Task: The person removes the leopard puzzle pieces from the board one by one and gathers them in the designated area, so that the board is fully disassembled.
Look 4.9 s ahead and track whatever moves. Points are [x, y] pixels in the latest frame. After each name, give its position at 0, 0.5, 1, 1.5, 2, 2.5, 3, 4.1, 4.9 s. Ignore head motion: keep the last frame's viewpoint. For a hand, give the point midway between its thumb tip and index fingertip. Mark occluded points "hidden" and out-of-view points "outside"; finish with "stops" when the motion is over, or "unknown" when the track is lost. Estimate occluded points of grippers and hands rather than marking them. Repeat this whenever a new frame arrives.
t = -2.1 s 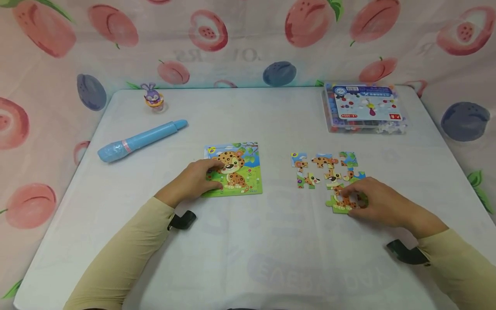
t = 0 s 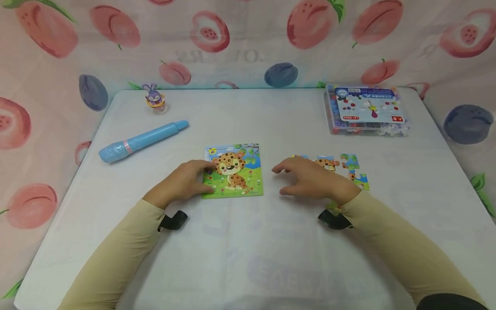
green grass corner puzzle piece: [215, 189] [215, 189] [215, 189] [215, 189] [215, 188] [215, 188] [215, 186] [260, 185] [306, 189]
right hand: [277, 182] [260, 182] [239, 181] [228, 181] [222, 180] [222, 180] [223, 180] [269, 182] [310, 189]

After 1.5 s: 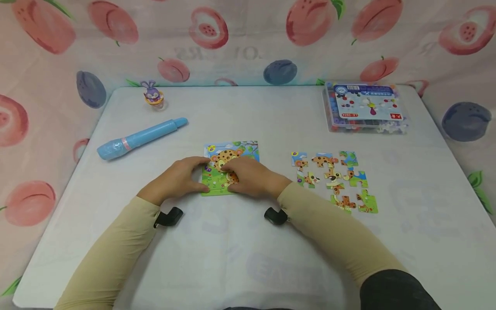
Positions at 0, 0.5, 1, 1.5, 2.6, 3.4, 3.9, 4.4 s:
green grass corner puzzle piece: [214, 185] [214, 185] [214, 185] [214, 183] [259, 182] [305, 186] [309, 195] [309, 201]
right hand: [227, 178] [221, 178] [221, 178] [222, 178] [268, 179] [309, 186] [314, 196] [311, 202]

